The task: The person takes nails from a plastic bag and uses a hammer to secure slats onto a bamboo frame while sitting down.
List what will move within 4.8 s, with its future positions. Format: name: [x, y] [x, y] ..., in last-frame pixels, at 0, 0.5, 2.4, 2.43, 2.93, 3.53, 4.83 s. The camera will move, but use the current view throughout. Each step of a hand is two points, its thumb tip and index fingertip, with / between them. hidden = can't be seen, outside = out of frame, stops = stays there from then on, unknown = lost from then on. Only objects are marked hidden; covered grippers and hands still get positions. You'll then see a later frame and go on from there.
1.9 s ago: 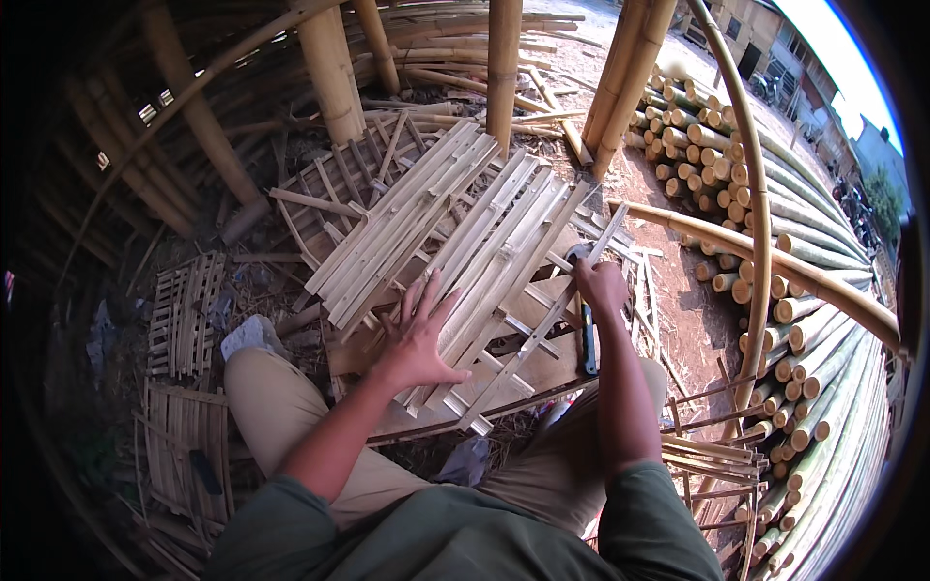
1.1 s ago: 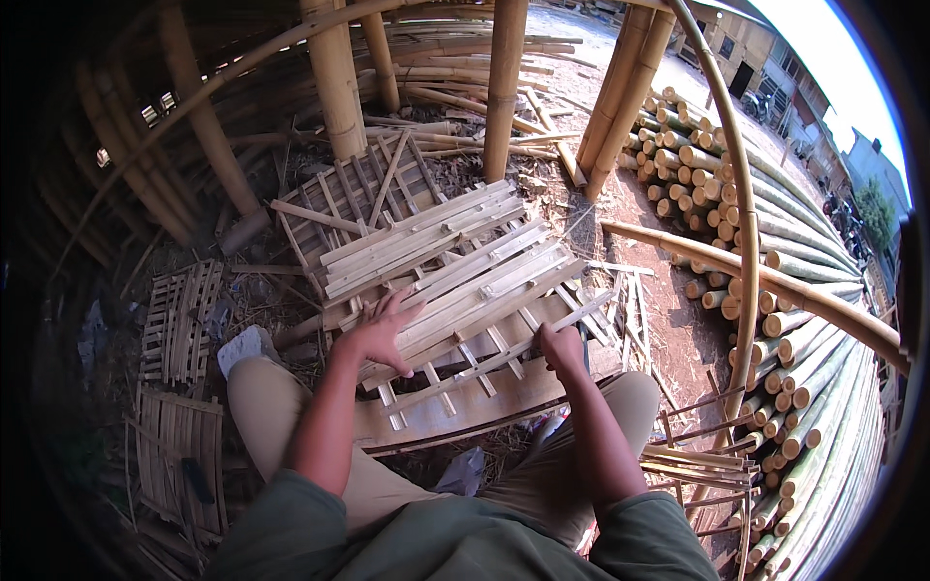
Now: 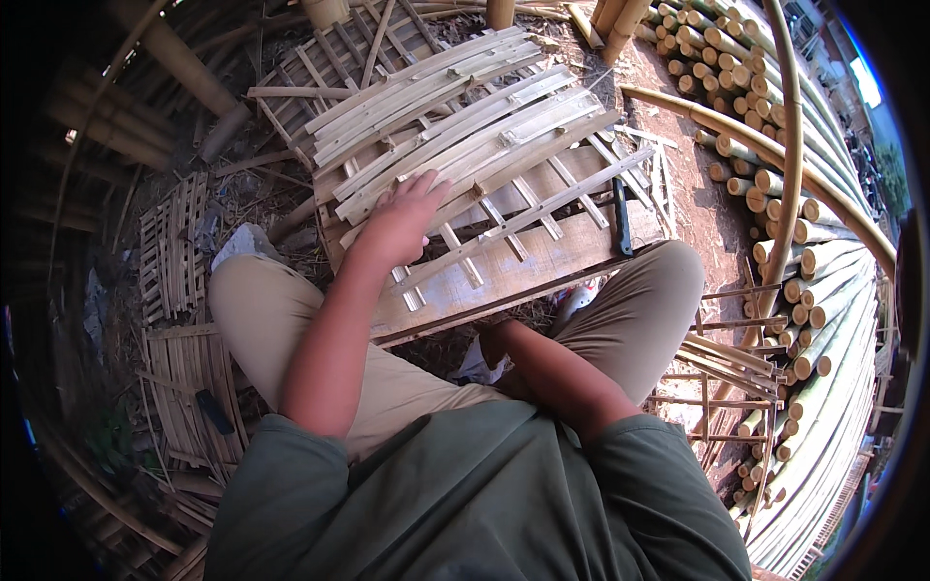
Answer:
translucent plastic bag: [480, 363] [484, 361] [449, 167] [455, 166] [529, 136] [532, 144] [539, 145]
left hand: [419, 237]/[447, 181] [422, 238]/[448, 185] [446, 223]/[427, 201] [446, 214]/[428, 197] [445, 208]/[441, 210] [456, 218]/[444, 210] [458, 233]/[443, 222]
right hand: [467, 355]/[482, 356] [477, 348]/[487, 348] [501, 187]/[504, 185] [497, 187]/[496, 182] [517, 163]/[524, 163] [510, 160]/[529, 156] [509, 156]/[529, 158]

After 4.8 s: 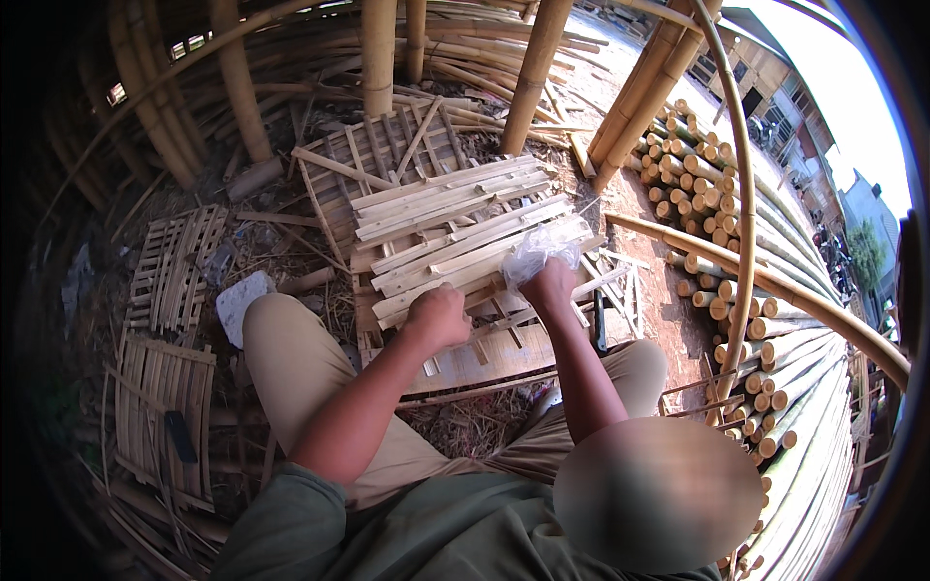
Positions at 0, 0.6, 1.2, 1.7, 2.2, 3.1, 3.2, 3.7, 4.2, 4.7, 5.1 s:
translucent plastic bag: [539, 256] [539, 261] [541, 262] [543, 246] [539, 253] [551, 248] [555, 255] [479, 391] [482, 430] stops
left hand: [466, 320]/[453, 309] [466, 323]/[455, 312] [463, 326]/[454, 308] [464, 326]/[453, 312] [465, 328]/[456, 308] [463, 329]/[454, 310] [462, 328]/[453, 310] [462, 325]/[455, 305] [450, 328]/[453, 309] [450, 317]/[451, 313] [468, 290]/[474, 276]
right hand: [514, 262]/[529, 266] [515, 267]/[529, 257] [518, 272]/[529, 262] [530, 255]/[539, 245] [513, 262]/[525, 251] [560, 221]/[562, 222] [570, 239]/[568, 242] [502, 412]/[500, 406] [538, 337]/[532, 338] [522, 294]/[519, 289] [520, 296]/[517, 291]

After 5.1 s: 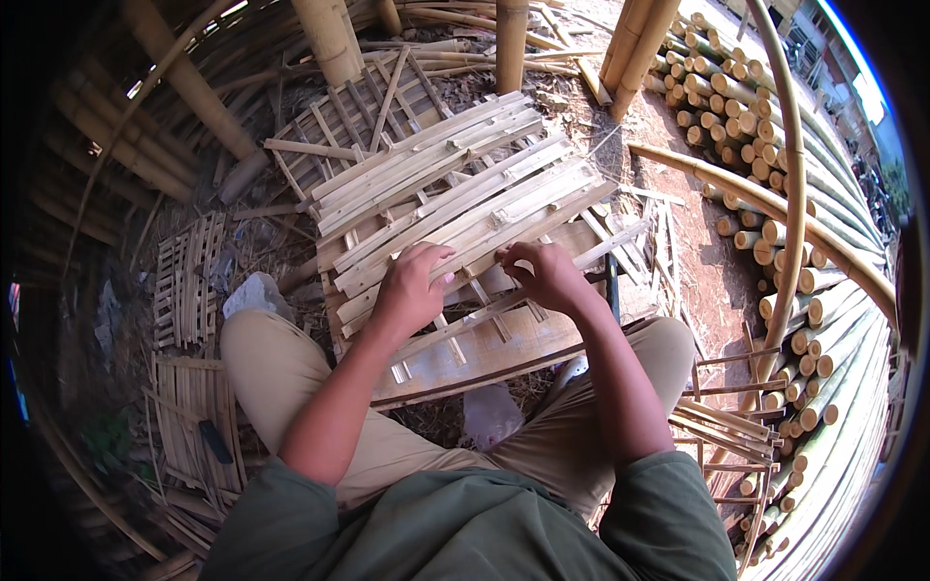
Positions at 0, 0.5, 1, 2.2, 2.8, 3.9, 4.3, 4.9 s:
yellow and black claw hammer: [612, 279] [612, 279] [612, 279] [618, 280] [656, 236] [582, 279] [583, 269] [510, 311]
left hand: [443, 274]/[449, 256] [450, 267]/[447, 247] [445, 265]/[440, 263] [445, 256]/[439, 254] [446, 255]/[439, 254] [426, 245]/[421, 240] [417, 247]/[418, 243] [413, 247]/[414, 242]
right hand: [511, 270]/[508, 264] [477, 266]/[480, 260] [529, 273]/[547, 275] [610, 293]/[623, 295] [657, 263]/[666, 272] [584, 338]/[582, 363] [573, 336]/[574, 364] [536, 359]/[549, 384]

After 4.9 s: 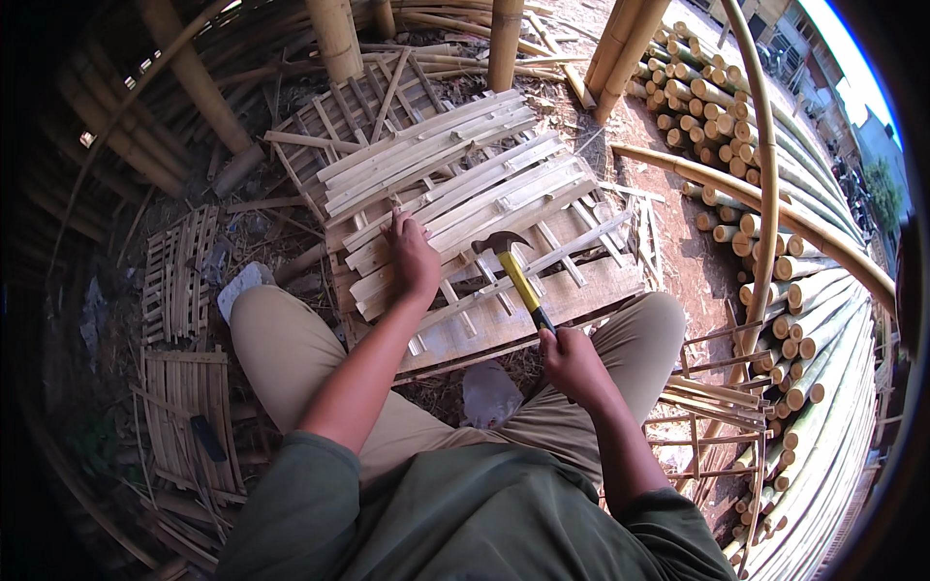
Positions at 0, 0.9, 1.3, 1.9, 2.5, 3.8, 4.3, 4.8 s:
yellow and black claw hammer: [520, 283] [527, 180] [519, 188] [518, 189] [539, 215] [541, 224] [552, 256] [560, 256]
left hand: [421, 231]/[422, 226] [460, 239]/[462, 235] [451, 227]/[451, 218] [427, 232]/[427, 212] [423, 240]/[415, 207] [426, 234]/[403, 203] stops
right hand: [543, 331]/[554, 356] [517, 237]/[546, 252] [512, 240]/[541, 254] [512, 239]/[537, 253] [530, 257]/[538, 282] [551, 275]/[547, 271] [576, 308]/[577, 279] [579, 318]/[578, 296]

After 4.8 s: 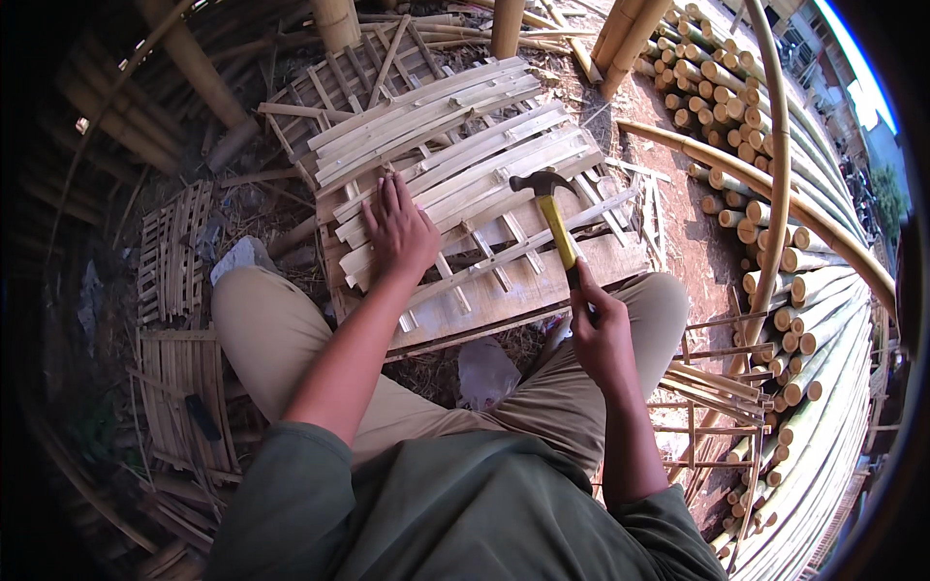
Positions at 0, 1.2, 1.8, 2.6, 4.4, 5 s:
yellow and black claw hammer: [559, 232] [530, 194] [504, 217] [506, 235] [506, 272] [450, 321]
left hand: [416, 206]/[394, 172] [444, 197]/[429, 160] [417, 187]/[399, 156] [397, 202]/[372, 176] stops
right hand: [579, 299]/[578, 275] [535, 243]/[543, 258] [519, 265]/[527, 248] [535, 266]/[552, 273] [516, 303]/[544, 318] [497, 322]/[530, 331]

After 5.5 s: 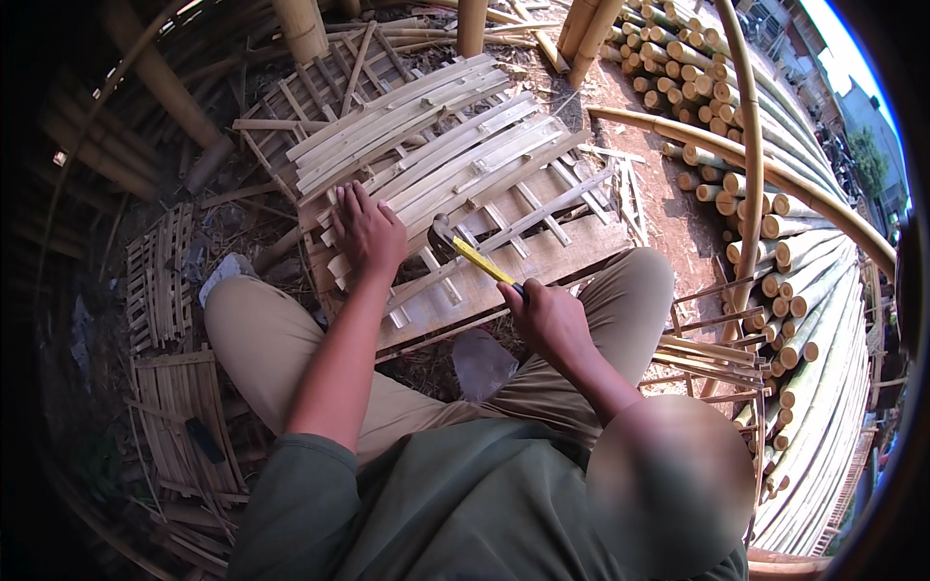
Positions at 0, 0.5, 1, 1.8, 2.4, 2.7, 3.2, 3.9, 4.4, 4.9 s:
yellow and black claw hammer: [484, 263] [500, 241] [544, 143] [576, 130] [526, 154] [527, 150] stops
long bamboo slat: [469, 206] [469, 206] [469, 206] [493, 187] [489, 178] [496, 178] [506, 182] stops
left hand: [377, 203]/[352, 182] [379, 202]/[355, 181] [372, 199]/[344, 178] [433, 232]/[438, 201] [433, 221]/[438, 195] [434, 203]/[433, 187] [441, 200]/[437, 194] [416, 143]/[404, 131] [429, 194]/[425, 183] [432, 192]/[427, 191]
right hand: [501, 293]/[529, 308] [522, 272]/[547, 295] [549, 170]/[570, 208] [564, 164]/[587, 183] [543, 170]/[567, 171] [541, 169]/[562, 172] [536, 168]/[555, 170] stops

